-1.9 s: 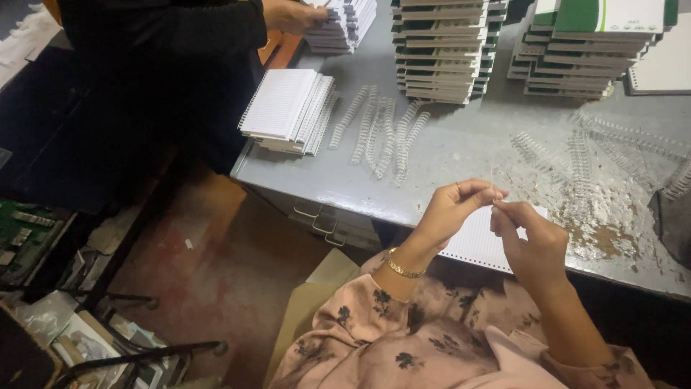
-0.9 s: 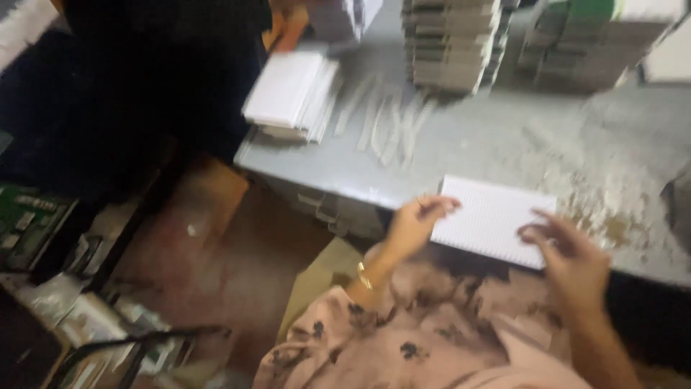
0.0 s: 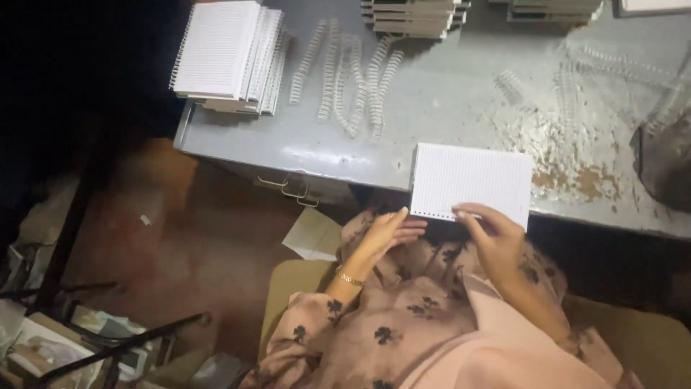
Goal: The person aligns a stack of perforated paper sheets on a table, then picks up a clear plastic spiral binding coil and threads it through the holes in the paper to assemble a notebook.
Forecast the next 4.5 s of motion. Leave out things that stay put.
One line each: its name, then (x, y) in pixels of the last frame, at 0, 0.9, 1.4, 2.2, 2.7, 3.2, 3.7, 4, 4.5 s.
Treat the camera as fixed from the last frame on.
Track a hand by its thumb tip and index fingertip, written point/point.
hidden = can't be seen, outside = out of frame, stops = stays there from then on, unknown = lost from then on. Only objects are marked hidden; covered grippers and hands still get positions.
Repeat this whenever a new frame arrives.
short white wire piece: (459, 213) (464, 213) (435, 206) (425, 213) (427, 211) (529, 203) (549, 228) (552, 228) (554, 234)
left hand: (406, 206)/(411, 215) (403, 211)/(409, 215) (402, 207)/(411, 213) (401, 205)/(409, 212) (403, 206)/(409, 211) (443, 241)/(452, 234) (510, 244)/(515, 244) (514, 240)/(524, 242) (511, 243)/(525, 239)
right hand: (456, 212)/(458, 207) (459, 209)/(461, 209) (429, 201)/(431, 202) (417, 208)/(420, 206) (420, 209)/(421, 206) (545, 198)/(553, 208) (550, 224)/(551, 224) (551, 224)/(556, 224) (552, 228)/(556, 228)

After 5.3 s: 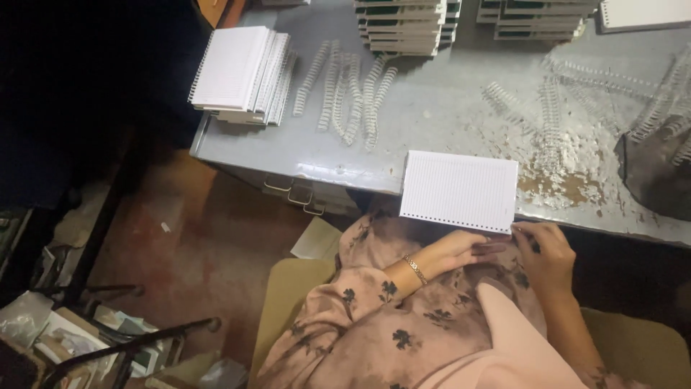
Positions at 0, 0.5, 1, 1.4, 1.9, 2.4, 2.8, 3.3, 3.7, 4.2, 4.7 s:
tangled white binding coils: (605, 79) (605, 79) (605, 79) (605, 79) (605, 79) (605, 79) (605, 79) (605, 79) (592, 73) (596, 47) outside
short white wire piece: (518, 229) (518, 222) (549, 184) (572, 155) (452, 170) (429, 132) (414, 108) (421, 92) (426, 83) (427, 77) hidden
left hand: (490, 243)/(504, 239) (487, 239)/(501, 244) (340, 116)/(377, 109) (324, 134)/(337, 122) (455, 174)/(460, 178) (374, 126)/(389, 122) (413, 107)/(420, 111) (421, 98)/(421, 89) (420, 95)/(423, 89) (419, 87)/(425, 83) (459, 60)/(465, 54)
right hand: (516, 229)/(516, 227) (527, 220)/(531, 223) (551, 142)/(548, 140) (580, 156)/(583, 147) (461, 172)/(462, 166) (562, 134)/(551, 124) (587, 141)/(587, 132) (621, 101)/(624, 86) (601, 75)/(596, 60) (610, 52)/(613, 34) (664, 3)/outside

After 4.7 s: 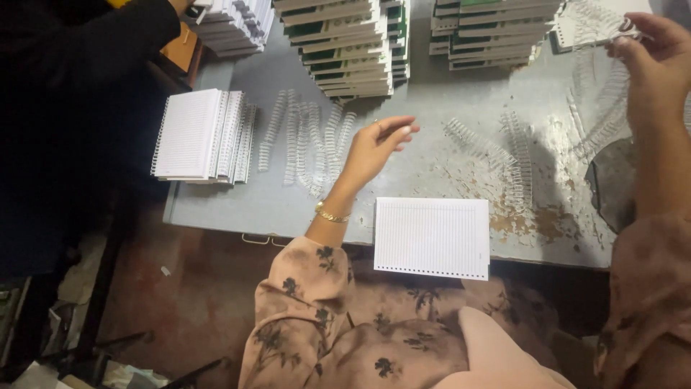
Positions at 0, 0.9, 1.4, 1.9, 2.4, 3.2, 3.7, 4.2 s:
tangled white binding coils: (599, 28) (448, 111) (429, 132) (429, 145) (441, 157) (447, 164) (449, 177) (451, 186)
left hand: (406, 130)/(412, 119) (447, 125)/(444, 101) (431, 143)/(434, 118) (429, 156)/(433, 134) (440, 164)/(446, 141) (436, 168)/(447, 153) (439, 182)/(453, 166) (445, 187)/(455, 170)
right hand: (615, 39)/(630, 16) (469, 115)/(476, 101) (461, 135)/(461, 122) (448, 154)/(463, 146) (472, 150)/(470, 152) (473, 163)/(471, 152) (480, 173)/(476, 163) (488, 185)/(480, 174)

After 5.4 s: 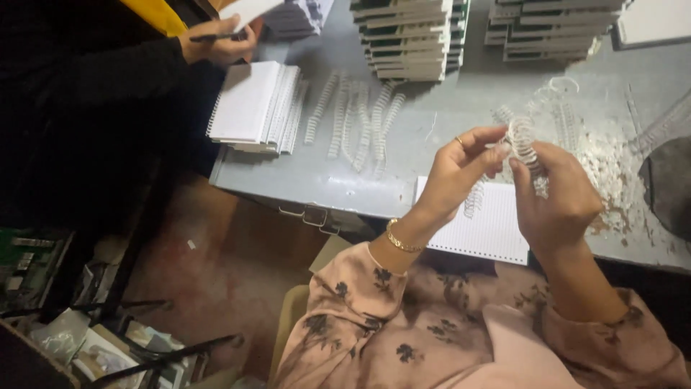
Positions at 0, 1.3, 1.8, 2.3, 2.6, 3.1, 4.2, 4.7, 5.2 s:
tangled white binding coils: (515, 143) (529, 144) (535, 155) (539, 160) (542, 161) (532, 173) (513, 170) (502, 182) (500, 178)
left hand: (503, 151)/(506, 131) (511, 152)/(517, 130) (514, 153)/(523, 136) (520, 160)/(526, 140) (522, 166)/(523, 140) (520, 179)/(512, 155) (500, 177)/(502, 166) (482, 185)/(486, 176) (490, 182)/(486, 172)
right hand: (516, 155)/(533, 148) (528, 154)/(522, 165) (536, 165)/(524, 174) (547, 169)/(540, 160) (555, 169)/(529, 161) (555, 158)/(521, 181) (536, 169)/(503, 166) (510, 178)/(492, 187) (507, 179)/(496, 183)

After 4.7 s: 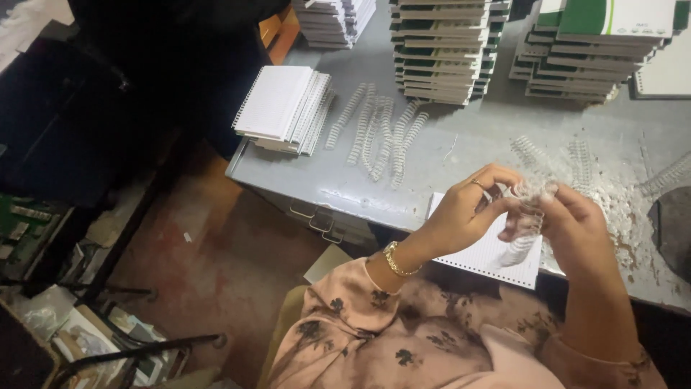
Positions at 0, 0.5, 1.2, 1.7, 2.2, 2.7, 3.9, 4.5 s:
tangled white binding coils: (530, 199) (532, 193) (526, 202) (524, 208) (520, 215) (522, 211) (510, 207) (502, 212)
left hand: (514, 199)/(517, 191) (523, 196)/(518, 187) (509, 185)/(512, 186) (502, 188)/(517, 186) (505, 201)/(518, 206) (515, 216)/(517, 210) (502, 216)/(503, 205) (496, 217)/(492, 211)
right hand: (536, 197)/(517, 205) (539, 195)/(527, 198) (540, 201)/(531, 201) (541, 209)/(531, 208) (535, 216)/(530, 215) (521, 226)/(525, 217) (510, 209)/(505, 214) (502, 210)/(501, 220)

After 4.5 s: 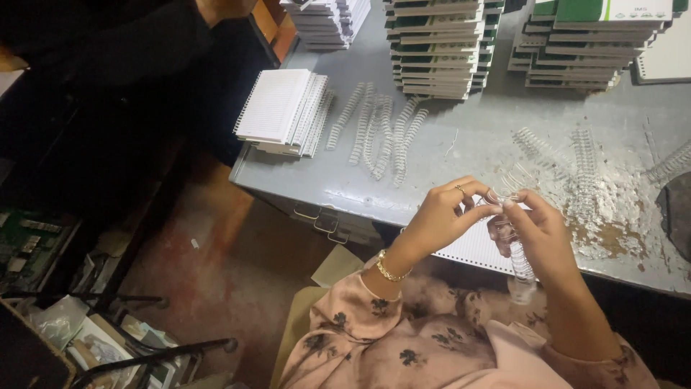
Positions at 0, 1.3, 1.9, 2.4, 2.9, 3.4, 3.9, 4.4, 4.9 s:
tangled white binding coils: (503, 205) (497, 210) (498, 216) (502, 220) (504, 223) (507, 228) (518, 227) stops
left hand: (497, 211)/(493, 204) (484, 210)/(482, 205) (485, 217)/(488, 212) (488, 223)/(493, 220) (488, 221)/(493, 220) (493, 226)/(493, 219) (493, 234)/(502, 219) (500, 242)/(500, 227) (499, 248)/(497, 232)
right hand: (504, 203)/(502, 214) (510, 207)/(493, 216) (514, 212)/(500, 223) (526, 221)/(509, 222) (520, 221)/(511, 227) (521, 228)/(516, 232) (534, 228)/(532, 238) (529, 233)/(527, 236) (530, 237)/(526, 239)

